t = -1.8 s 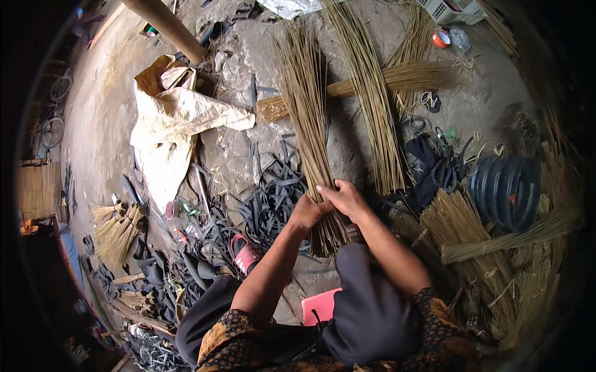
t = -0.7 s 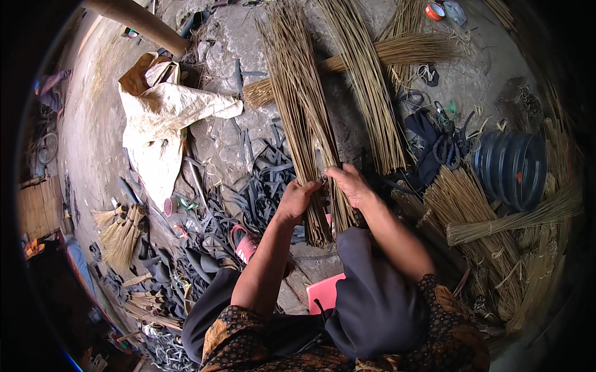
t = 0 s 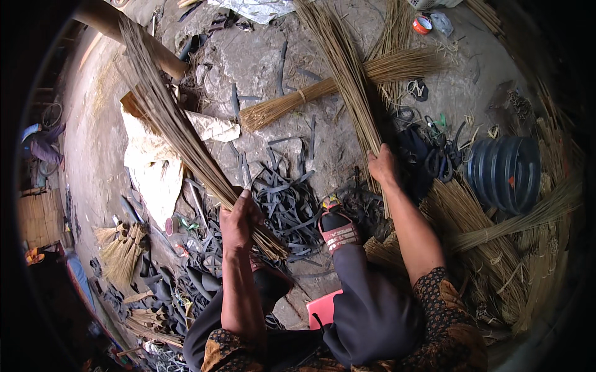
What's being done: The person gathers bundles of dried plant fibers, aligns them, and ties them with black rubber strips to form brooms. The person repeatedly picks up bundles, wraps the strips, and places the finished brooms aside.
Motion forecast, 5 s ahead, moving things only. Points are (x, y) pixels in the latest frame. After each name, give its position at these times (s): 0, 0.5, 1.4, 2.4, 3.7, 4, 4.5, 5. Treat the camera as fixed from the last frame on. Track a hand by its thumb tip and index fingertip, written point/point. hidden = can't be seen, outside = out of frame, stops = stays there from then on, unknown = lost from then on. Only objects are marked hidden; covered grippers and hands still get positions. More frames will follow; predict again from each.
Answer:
bundle of dried plant fibers: (191, 149) (421, 119) (403, 117) (372, 87) (252, 126) (273, 121) (317, 123) (311, 120)
bundle of dried plant fibers: (354, 98) (300, 140) stops
black rubber strip: hidden hidden hidden hidden (302, 179) (301, 170) (283, 172) (287, 183)
left hand: (245, 191)/(244, 203) (361, 208)/(352, 181) (368, 140)/(356, 139) (344, 193)/(326, 180) (253, 183)/(242, 183) (257, 181)/(244, 184) (274, 175)/(255, 155) (279, 179)/(270, 174)
right hand: (364, 150)/(382, 144) (375, 122)/(362, 113) (340, 116)/(335, 106) (331, 132)/(329, 132) (298, 183)/(301, 184) (305, 175)/(301, 159) (293, 176)/(291, 192) (307, 201)/(300, 208)

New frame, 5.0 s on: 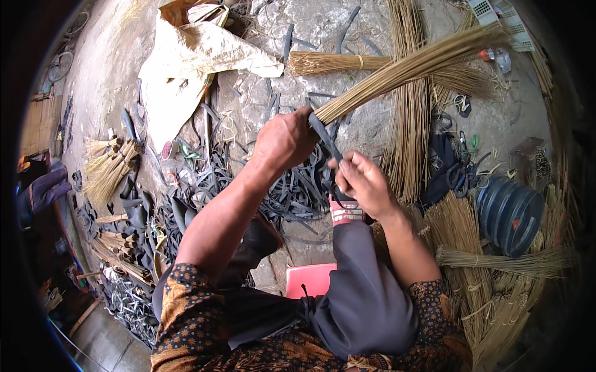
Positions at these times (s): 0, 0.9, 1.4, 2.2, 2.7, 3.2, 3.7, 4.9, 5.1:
bundle of dried plant fibers: (372, 86) (408, 117) (389, 89) (423, 141) (414, 113) (383, 76) (425, 152) (396, 82) (395, 80)
black rubber strip: (326, 138) (335, 134) (336, 146) (337, 182) (331, 159) (327, 142) (339, 188) (323, 129) (320, 134)
left hand: (318, 131)/(309, 123) (333, 157)/(326, 159) (328, 133)/(322, 125) (352, 225)/(348, 217) (335, 162)/(327, 156) (313, 128)/(309, 120) (356, 225)/(344, 221) (321, 132)/(314, 117) (324, 130)/(317, 111)
right hand: (343, 163)/(332, 168) (333, 139)/(342, 138) (346, 167)/(337, 171) (339, 181)/(333, 156) (329, 134)/(337, 135) (350, 179)/(342, 188) (341, 168)/(345, 157) (343, 154)/(339, 143) (341, 157)/(334, 151)

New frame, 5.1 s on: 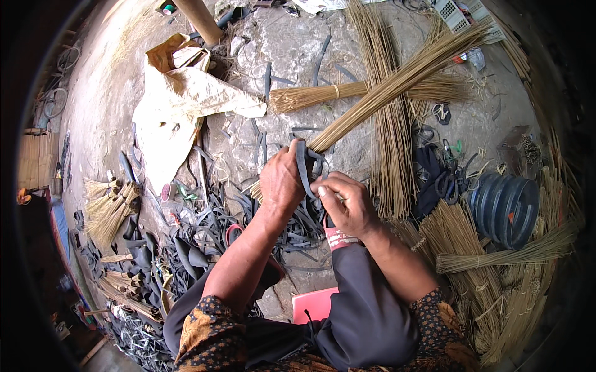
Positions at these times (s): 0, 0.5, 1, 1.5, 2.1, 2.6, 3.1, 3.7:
bundle of dried plant fibers: (368, 105) (366, 105) (373, 134) (382, 131) (350, 108) (383, 119) (380, 135) (335, 98)
black rubber strip: (304, 167) (309, 167) (329, 184) (329, 182) (320, 177) (321, 175) (325, 175) (317, 153)
left hand: (308, 163)/(300, 147) (305, 161)/(292, 146) (332, 200)/(334, 202) (338, 207)/(335, 194) (315, 160)/(303, 173) (333, 182)/(320, 176) (328, 187)/(320, 168) (322, 152)/(323, 155)
right hand: (325, 187)/(318, 182) (324, 188)/(322, 196) (340, 195)/(326, 177) (334, 188)/(324, 179) (357, 216)/(355, 221) (355, 184)/(356, 168) (342, 173)/(347, 171) (332, 170)/(341, 163)

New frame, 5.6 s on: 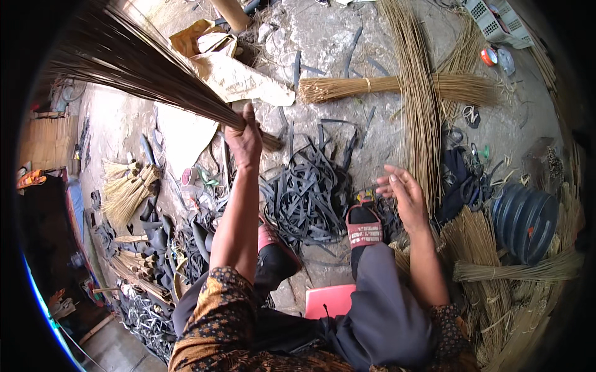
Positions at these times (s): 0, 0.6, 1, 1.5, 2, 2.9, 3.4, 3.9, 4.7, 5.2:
bundle of dried plant fibers: (177, 88) (167, 117) (223, 118) (60, 186) (128, 149) stops
bundle of dried plant fibers: (419, 107) (419, 107) (419, 107) (419, 107) (419, 107) (427, 117) (421, 119) stops
black rubber strip: hidden (251, 141) (302, 160) hidden hidden hidden hidden hidden hidden hidden
left hand: (249, 106)/(255, 126) (232, 115)/(239, 125) (318, 157)/(306, 145) (77, 183)/(84, 182) (276, 153)/(277, 151) (378, 189)/(377, 192) (382, 170)/(367, 160) (398, 173)/(387, 166) (396, 177)/(396, 177) (391, 179)/(391, 179)
right hand: (393, 179)/(385, 170) (340, 189)/(360, 154) (331, 194)/(333, 166) (409, 178)/(414, 162) (417, 156)/(446, 152) (415, 148)/(428, 149) (404, 151)/(410, 155) (394, 152)/(400, 155) (402, 152)/(424, 144) (393, 164)/(402, 161)

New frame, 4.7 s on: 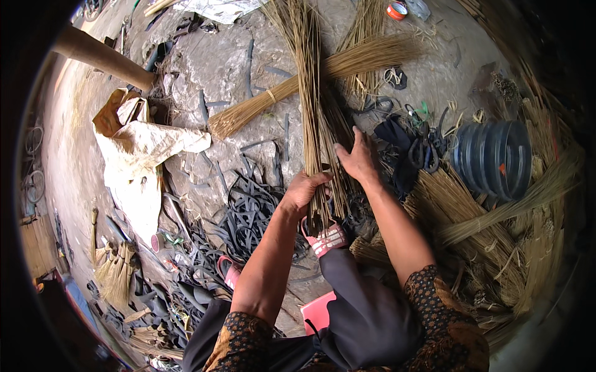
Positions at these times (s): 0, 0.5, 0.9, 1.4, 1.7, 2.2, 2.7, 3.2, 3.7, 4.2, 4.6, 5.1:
bundle of dried plant fibers: (311, 116) (310, 118) (309, 118) (307, 114) (305, 113) (194, 118) (360, 100) (325, 154) (338, 156) (364, 89) (320, 96) (295, 113)
left hand: (331, 176)/(332, 176) (327, 179)/(327, 179) (326, 176)/(328, 175) (320, 176)/(324, 176) (318, 174)/(318, 175) (251, 200)/(247, 183) (334, 226)/(336, 203) (358, 147)/(341, 118) (375, 137)/(356, 134) (339, 178)/(334, 167) (341, 183)/(328, 169) (326, 173)/(323, 169)
right hand: (331, 146)/(353, 128) (331, 160)/(339, 154) (322, 150)/(325, 160) (316, 158)/(321, 164) (327, 146)/(354, 116) (342, 148)/(355, 124) (360, 99)/(335, 84) (346, 125)/(348, 81) (360, 116)/(349, 85) (369, 81)/(349, 66) (315, 118)/(308, 119) (319, 99)/(298, 96)

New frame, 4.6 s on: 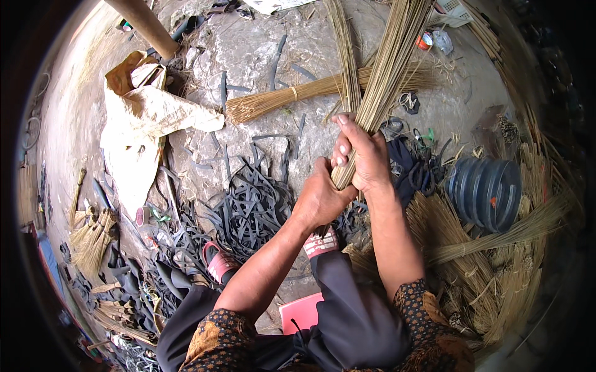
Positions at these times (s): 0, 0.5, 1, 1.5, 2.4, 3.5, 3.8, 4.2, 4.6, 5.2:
bundle of dried plant fibers: (374, 102) (338, 110) (249, 72) (308, 99) (381, 94) (268, 122) (272, 127) (267, 126) (269, 126) (329, 125)
black rubber strip: hidden hidden hidden hidden hidden hidden hidden hidden (295, 208) (272, 174)
left hand: (350, 188)/(339, 172) (342, 175)/(338, 171) (296, 104)/(294, 104) (326, 167)/(329, 162) (343, 201)/(336, 188) (263, 177)/(252, 171) (267, 184)/(256, 178) (264, 183)/(252, 177) (263, 182)/(251, 178) (268, 180)/(256, 175)
right hand: (344, 121)/(335, 122) (356, 106)/(331, 98) (372, 184)/(342, 173) (365, 135)/(334, 121) (335, 132)/(330, 134) (303, 174)/(306, 173) (311, 200)/(312, 194) (318, 190)/(321, 188) (287, 207)/(293, 205) (286, 192)/(281, 193)

